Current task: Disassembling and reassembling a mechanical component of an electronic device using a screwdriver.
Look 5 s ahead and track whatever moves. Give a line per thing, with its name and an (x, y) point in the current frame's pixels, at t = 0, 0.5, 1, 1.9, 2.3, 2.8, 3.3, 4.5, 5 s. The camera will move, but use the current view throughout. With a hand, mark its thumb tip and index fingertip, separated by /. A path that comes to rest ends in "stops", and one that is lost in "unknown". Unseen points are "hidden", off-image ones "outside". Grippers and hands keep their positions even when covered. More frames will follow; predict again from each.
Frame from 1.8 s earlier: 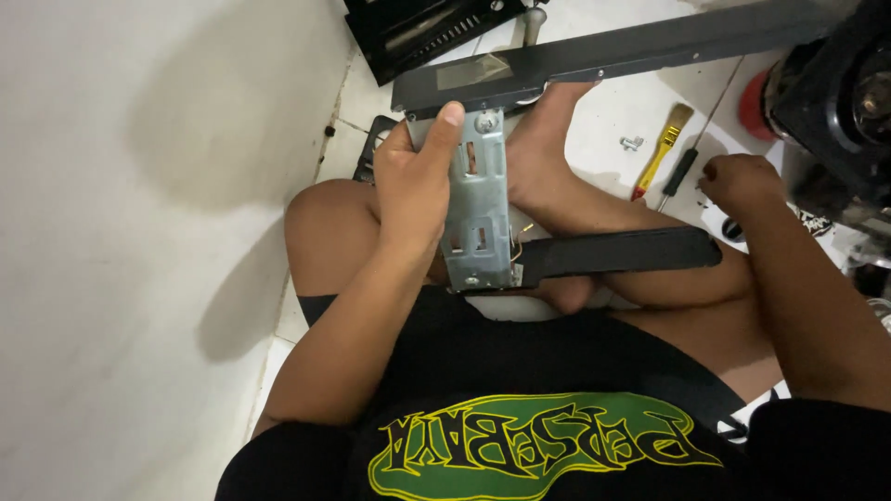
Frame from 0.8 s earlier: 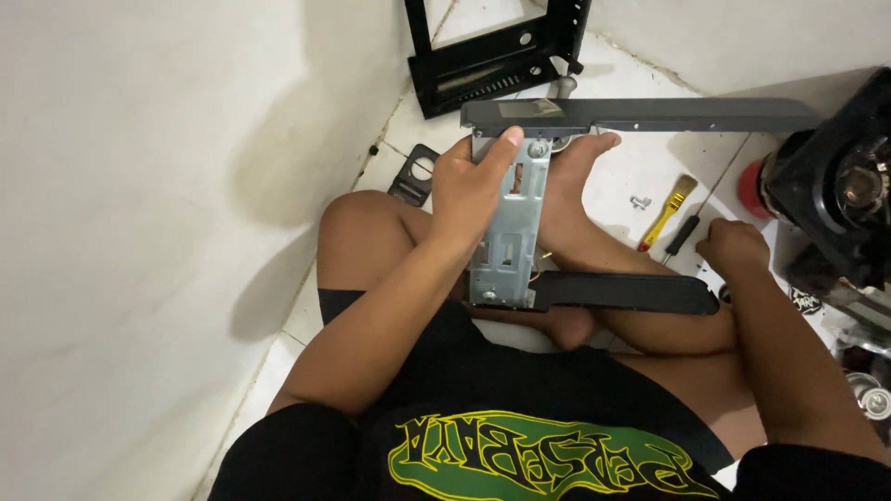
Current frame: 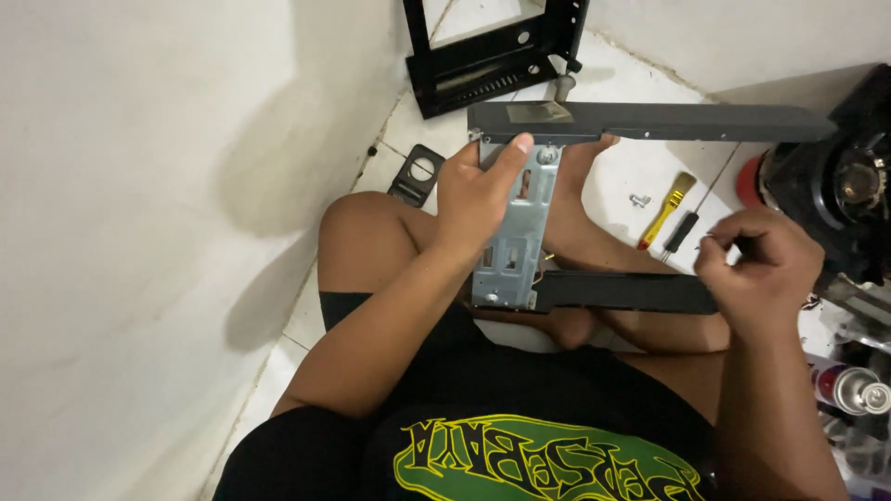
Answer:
small dark screw: (709, 235) (566, 154) (691, 158) (692, 134) (675, 156) (538, 147) stops
right hand: (709, 243)/(720, 235) (566, 152)/(575, 152) (689, 166)/(705, 158) (692, 143)/(704, 135) (676, 163)/(690, 158) (541, 152)/(548, 150) (542, 148)/(546, 142) (544, 148)/(549, 145) (549, 150)/(551, 138)

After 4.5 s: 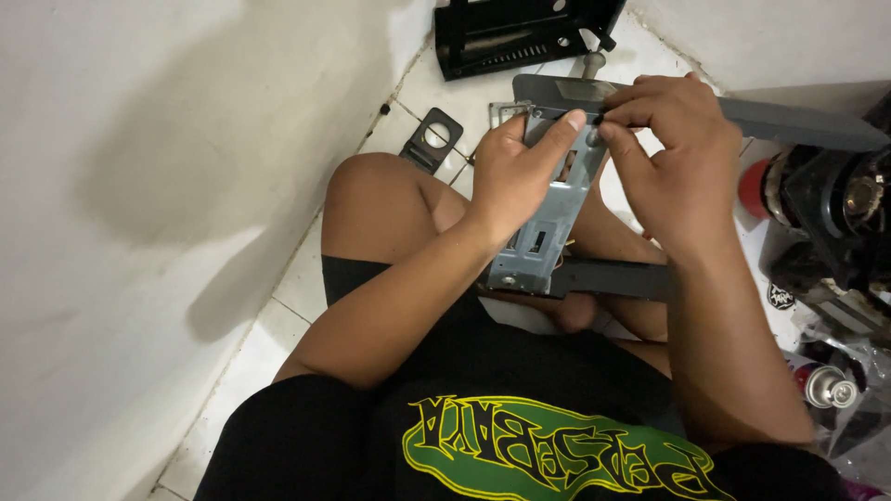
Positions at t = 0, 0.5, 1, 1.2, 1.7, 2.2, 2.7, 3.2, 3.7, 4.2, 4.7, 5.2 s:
black-handled screwdriver: (706, 237) (706, 237) (706, 237) (706, 237) (706, 237) (706, 237) (706, 237) (706, 237) (706, 237) (738, 223) outside (731, 180)
left hand: (572, 123)/(566, 153) (574, 125)/(566, 156) (570, 122)/(566, 152) (569, 119)/(567, 149) (572, 123)/(567, 151) (569, 123)/(564, 150) (570, 128)/(570, 149) (565, 125)/(561, 152) (550, 123)/(549, 142) (545, 125)/(544, 146) (552, 137)/(547, 157) (553, 139)/(550, 161)
right hand: (604, 132)/(612, 129) (608, 135)/(614, 121) (607, 131)/(610, 114) (609, 123)/(606, 114) (608, 127)/(611, 117) (599, 127)/(609, 119) (613, 144)/(621, 113) (721, 181)/(722, 170) (704, 255)/(695, 233) (704, 257)/(704, 244) (743, 297)/(799, 295) (649, 239)/(717, 172)

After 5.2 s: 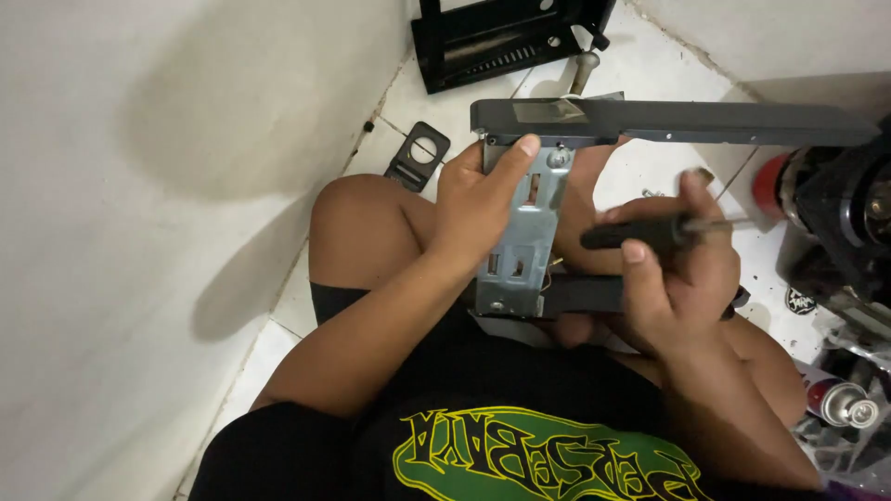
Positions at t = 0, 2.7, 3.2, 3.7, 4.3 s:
metal stove frame with two dark side panels: (547, 178) (650, 281) (544, 152) (564, 156) (542, 172)
black-handled screwdriver: (654, 232) hidden (720, 199) (699, 250) (750, 209)
left hand: (526, 150)/(528, 170) (538, 321)/(543, 298) (412, 229)/(399, 164) (452, 208)/(443, 162) (448, 197)/(455, 171)

